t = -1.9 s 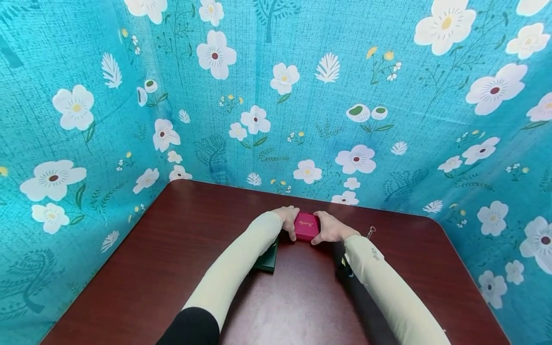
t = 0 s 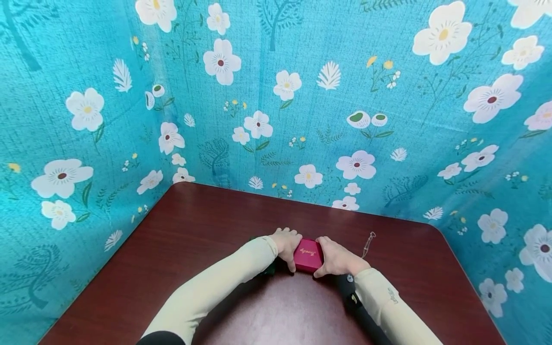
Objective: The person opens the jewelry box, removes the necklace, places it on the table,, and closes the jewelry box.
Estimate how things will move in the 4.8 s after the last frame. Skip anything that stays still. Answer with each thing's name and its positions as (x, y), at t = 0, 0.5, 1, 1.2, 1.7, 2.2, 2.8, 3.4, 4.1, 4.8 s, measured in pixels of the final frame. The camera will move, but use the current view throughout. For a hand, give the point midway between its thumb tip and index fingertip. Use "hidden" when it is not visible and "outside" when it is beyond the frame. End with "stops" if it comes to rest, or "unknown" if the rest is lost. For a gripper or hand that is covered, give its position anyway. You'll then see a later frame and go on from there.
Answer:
red jewelry box lid: (308, 253) (309, 260) (310, 267) (311, 270) (313, 274) (312, 274) (314, 275) (319, 259) (314, 251) (311, 249)
red jewelry box base: (306, 269) (307, 277) (309, 285) (311, 289) (312, 293) (310, 293) (312, 293) (312, 276) (305, 266) (296, 258)
left hand: (303, 256) (302, 264) (303, 273) (304, 276) (307, 279) (308, 280) (310, 278) (312, 259) (309, 253) (306, 252)
right hand: (319, 261) (319, 268) (321, 275) (323, 278) (324, 280) (317, 280) (319, 279) (323, 265) (318, 256) (316, 256)

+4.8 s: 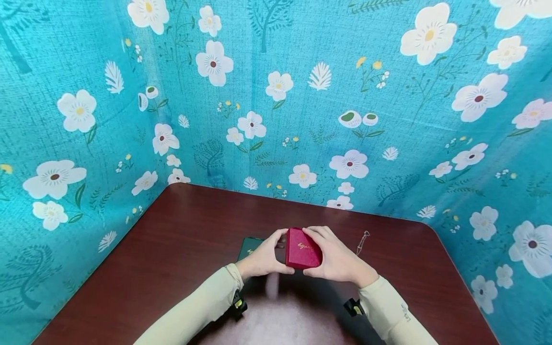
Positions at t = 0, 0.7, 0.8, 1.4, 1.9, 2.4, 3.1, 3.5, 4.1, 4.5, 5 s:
red jewelry box lid: (304, 247) (303, 246) (304, 246) (305, 247) (309, 249) (311, 246) (313, 245) (316, 246) (330, 251) (339, 255) (350, 260)
red jewelry box base: (289, 257) (289, 254) (289, 254) (289, 253) (293, 254) (294, 251) (294, 250) (295, 252) (305, 264) (309, 270) (312, 276)
black jewelry box insert: hidden hidden hidden hidden hidden hidden hidden (296, 244) (306, 259) (310, 267) (312, 274)
silver necklace with curved bar: hidden hidden hidden hidden hidden hidden hidden hidden (305, 252) (309, 261) (311, 269)
left hand: (299, 251) (299, 248) (300, 248) (301, 249) (304, 251) (304, 250) (305, 249) (303, 252) (307, 256) (308, 266) (311, 274)
right hand: (308, 254) (309, 252) (309, 253) (311, 252) (315, 255) (316, 253) (317, 252) (320, 251) (334, 257) (344, 261) (356, 266)

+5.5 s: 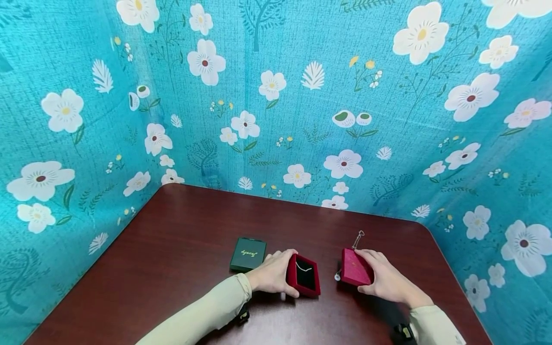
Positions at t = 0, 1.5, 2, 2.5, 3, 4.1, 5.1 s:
red jewelry box lid: (355, 267) (372, 278) (369, 276) (372, 277) stops
right hand: (361, 271) (377, 282) (371, 279) (347, 268) (319, 275) stops

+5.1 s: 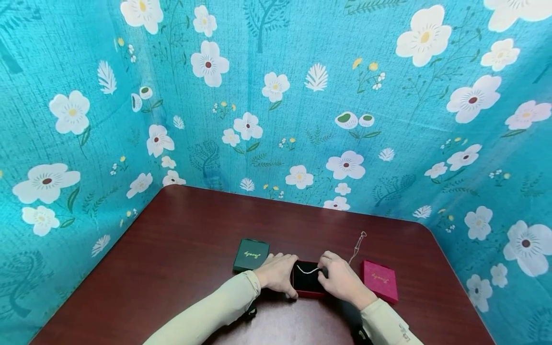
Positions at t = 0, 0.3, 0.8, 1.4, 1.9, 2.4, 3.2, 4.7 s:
left hand: (302, 281) (303, 281) (302, 281) (303, 281) (302, 279) (306, 271) (303, 275) (306, 269)
right hand: (323, 272) (323, 273) (320, 269) (322, 271) (320, 270) (322, 269) (325, 266) (328, 258)

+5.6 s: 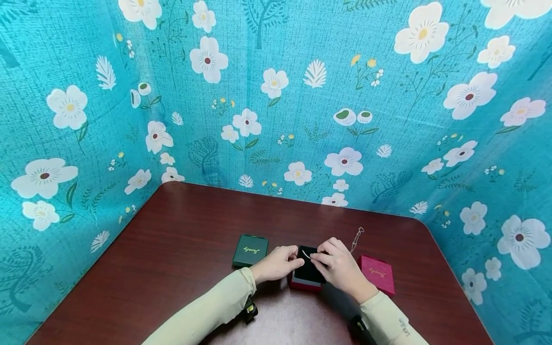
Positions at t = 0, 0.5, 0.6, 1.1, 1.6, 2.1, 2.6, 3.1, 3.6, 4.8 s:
black jewelry box insert: (309, 265) (308, 265) (308, 265) (309, 266) (310, 268) (310, 266) (311, 268) (313, 273) (313, 280) (310, 282)
silver necklace with curved bar: (309, 257) (308, 255) (308, 255) (309, 250) (310, 250) (311, 247) (313, 248) (315, 247) (316, 245) (323, 246)
left hand: (303, 263) (303, 263) (302, 263) (302, 264) (303, 266) (302, 264) (303, 266) (304, 269) (308, 273) (306, 275)
right hand: (315, 259) (316, 257) (317, 256) (316, 251) (319, 250) (323, 247) (323, 244) (325, 240) (325, 236) (331, 232)

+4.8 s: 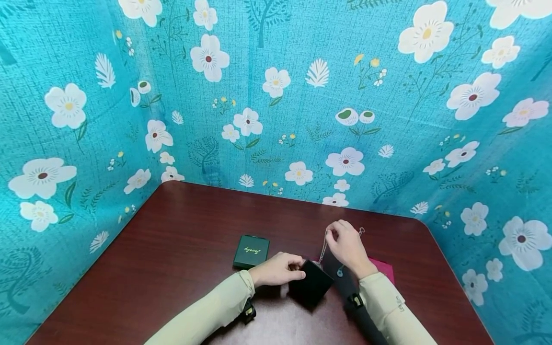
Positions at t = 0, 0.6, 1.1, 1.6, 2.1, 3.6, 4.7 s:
black jewelry box insert: (311, 283) (312, 274) (309, 269) stops
silver necklace with curved bar: (324, 246) (323, 240) (328, 232) (332, 227) (336, 220) (337, 235) (334, 237)
left hand: (307, 276) (303, 268) (300, 265) stops
right hand: (332, 233) (334, 225) (339, 215) (346, 202) (356, 189) (358, 215) (352, 225)

